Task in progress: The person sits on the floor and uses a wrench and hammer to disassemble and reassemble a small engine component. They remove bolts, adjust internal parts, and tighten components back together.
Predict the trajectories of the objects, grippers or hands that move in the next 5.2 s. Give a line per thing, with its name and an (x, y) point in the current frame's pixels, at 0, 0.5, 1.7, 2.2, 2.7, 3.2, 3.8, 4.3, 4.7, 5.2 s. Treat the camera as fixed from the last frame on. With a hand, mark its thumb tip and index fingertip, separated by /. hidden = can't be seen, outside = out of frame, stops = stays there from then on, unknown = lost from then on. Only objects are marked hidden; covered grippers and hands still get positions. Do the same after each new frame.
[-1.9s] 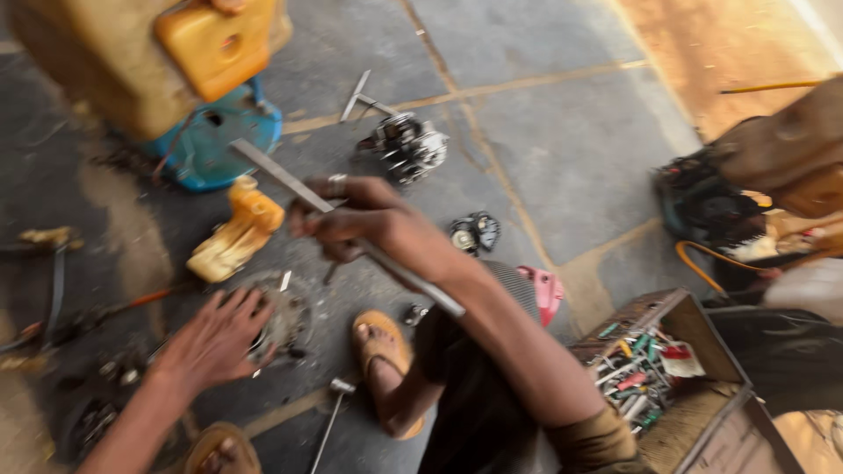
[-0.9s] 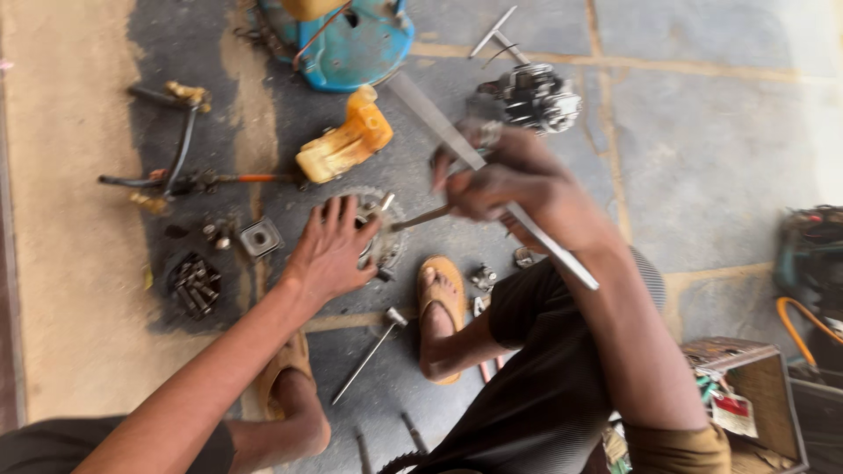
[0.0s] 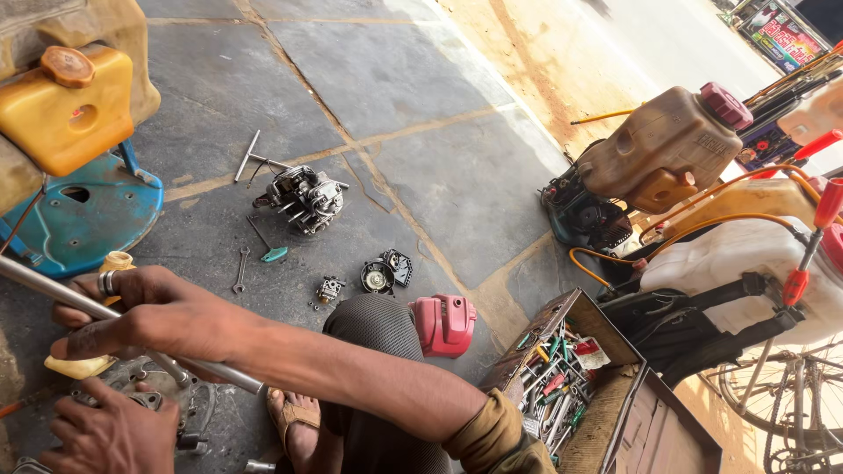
large steel T-handle socket wrench: (138, 336) (134, 354) (245, 287) (223, 299) (222, 291) (222, 288) (217, 287) (141, 309) (152, 313) (173, 299)
grey metal pump housing: (138, 402) (131, 407) (206, 382) (215, 381) (220, 376) (218, 372) (219, 370) (216, 365) (211, 366) (207, 366)
left hand: (165, 392)/(87, 399) (174, 389)/(80, 418) (199, 391)/(166, 350) (230, 371)/(181, 340) (212, 370)/(188, 324) (214, 361)/(192, 323) (203, 363)/(193, 325) (209, 352)/(193, 321) (207, 360)/(184, 308) (210, 355)/(177, 322)
right hand: (63, 347)/(67, 333) (41, 363)/(78, 346) (229, 215)/(224, 242) (203, 230)/(202, 259) (203, 218)/(206, 252) (221, 199)/(220, 245) (218, 202)/(216, 248) (154, 276)/(173, 281) (166, 303)/(143, 267) (146, 283)/(161, 272)

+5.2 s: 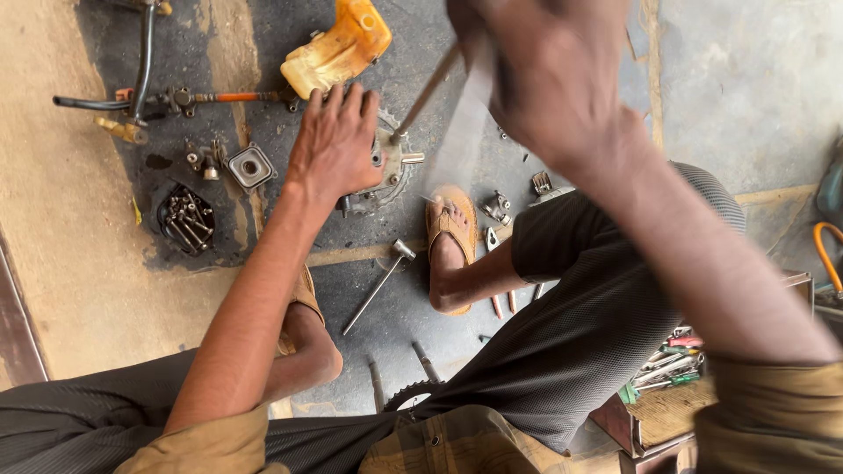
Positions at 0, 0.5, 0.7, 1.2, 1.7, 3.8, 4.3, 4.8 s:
large steel T-handle socket wrench: (457, 55) (480, 49) (430, 53) (367, 25) (482, 52) hidden hidden (379, 106)
left hand: (381, 148)/(364, 98) (377, 151)/(356, 94) (375, 154)/(352, 104) (377, 145)/(356, 90) (372, 153)/(346, 117) (372, 156)/(358, 108) (382, 134)/(325, 87) (385, 145)/(326, 81)
right hand: (446, 15)/(456, 9) (398, 43)/(376, 24) (332, 14)/(325, 32) (377, 49)/(371, 43) (395, 35)/(396, 24) unknown

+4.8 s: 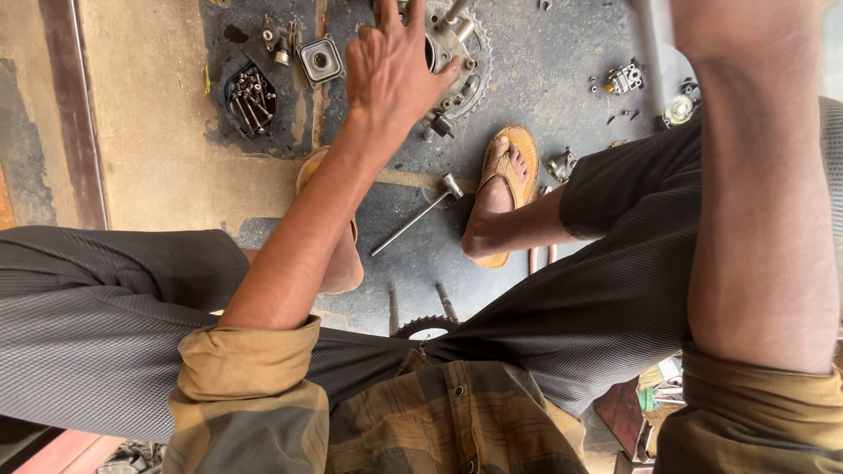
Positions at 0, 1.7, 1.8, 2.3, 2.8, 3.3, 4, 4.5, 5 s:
large steel T-handle socket wrench: (458, 8) hidden hidden hidden (532, 330) (533, 337) stops
grey metal pump housing: (441, 59) hidden hidden (443, 70) (404, 57) (416, 45) (410, 54) (428, 45) (411, 5)
small open-end spanner: outside outside outside outside outside outside outside outside (520, 14)
right hand: (708, 5)/outside (557, 310)/(567, 307) (552, 306)/(562, 302) (544, 304)/(556, 299) (565, 295)/(576, 285) (537, 257)/(541, 252) (535, 183)/(538, 180) (528, 14)/outside (533, 64)/(536, 64)

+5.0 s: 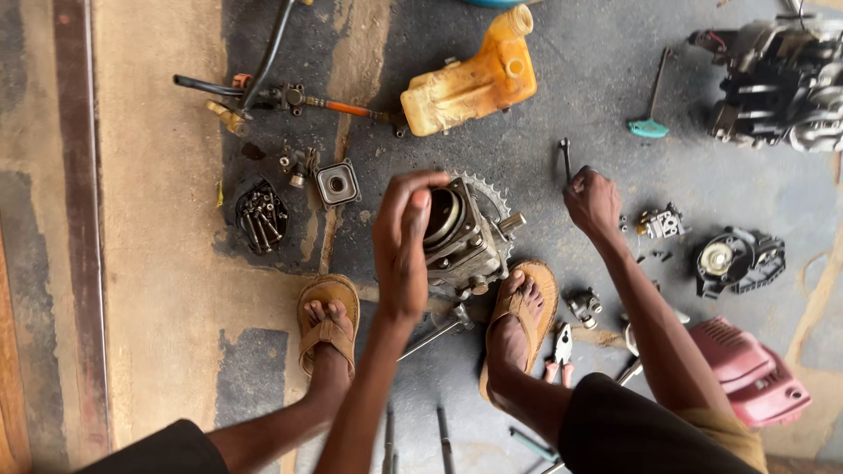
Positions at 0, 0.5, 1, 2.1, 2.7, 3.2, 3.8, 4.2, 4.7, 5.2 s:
grey metal pump housing: (461, 237) (457, 240) (451, 233) (447, 230) (441, 225) (431, 229) (438, 228) (446, 226) (468, 229) (466, 223)
small open-end spanner: (568, 165) (580, 248) (523, 251) (524, 281) (496, 233) (491, 236) (490, 231) (513, 236) (531, 282) (518, 246)
left hand: (420, 198)/(450, 177) (460, 265)/(424, 254) (455, 263)/(446, 266) (456, 266)/(440, 265) (450, 263)/(434, 261) (438, 262)/(424, 255) (441, 254)/(431, 253) (395, 239)/(394, 224) (480, 144)/(465, 159) (479, 147)/(466, 162)
right hand: (569, 185)/(572, 183) (636, 252)/(626, 253) (585, 240)/(576, 248) (513, 292)/(523, 288) (470, 246)/(484, 231) (462, 244)/(473, 229) (468, 237)/(475, 220) (473, 229)/(481, 217) (528, 273)/(517, 230) (523, 225)/(516, 221)

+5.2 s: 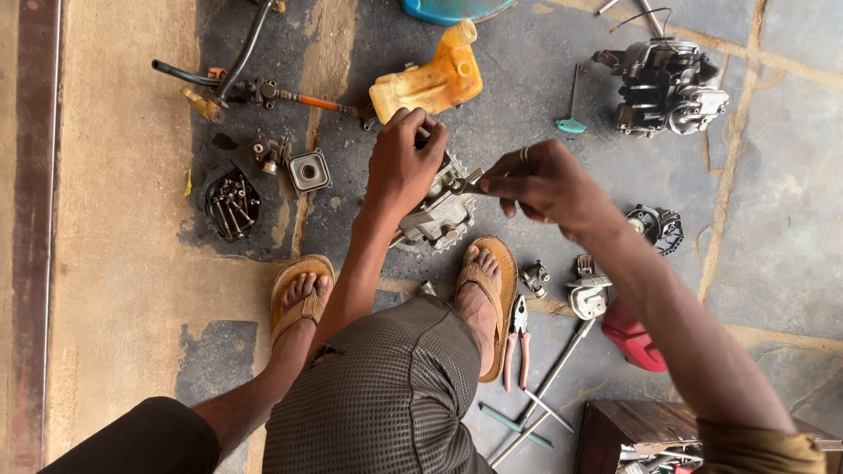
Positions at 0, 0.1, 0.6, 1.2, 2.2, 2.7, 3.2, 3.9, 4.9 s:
small open-end spanner: (485, 188) (483, 184) (475, 186) (498, 203) (475, 170) (431, 236) (487, 193) (471, 182) (495, 190)
right hand: (484, 186)/(478, 186) (483, 182)/(477, 180) (467, 189)/(469, 188) (502, 202)/(496, 198) (480, 169)/(474, 167) (441, 243)/(442, 223) (498, 193)/(492, 186) (478, 181)/(471, 180) (505, 192)/(502, 179)

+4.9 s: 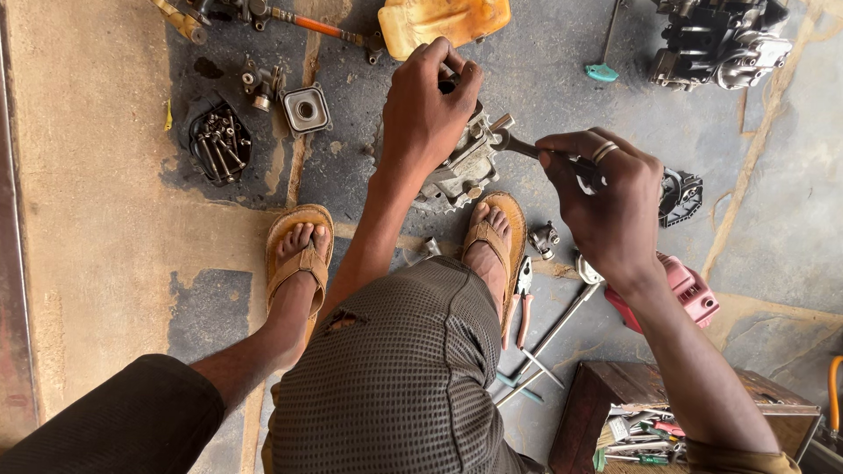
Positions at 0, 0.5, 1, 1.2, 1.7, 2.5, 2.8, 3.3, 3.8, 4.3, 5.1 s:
small open-end spanner: (533, 153) (515, 145) (463, 183) (476, 200) (516, 161) (501, 151) (477, 173) (505, 158) (510, 135) (481, 168) (508, 136)
right hand: (545, 157)/(543, 141) (529, 148)/(527, 139) (461, 187)/(471, 171) (479, 208)/(493, 175) (530, 163)/(523, 150) (503, 149)/(496, 139) (476, 190)/(487, 165) (519, 165)/(506, 148) (528, 132)/(510, 126) (484, 192)/(487, 167) (520, 133)/(510, 126)

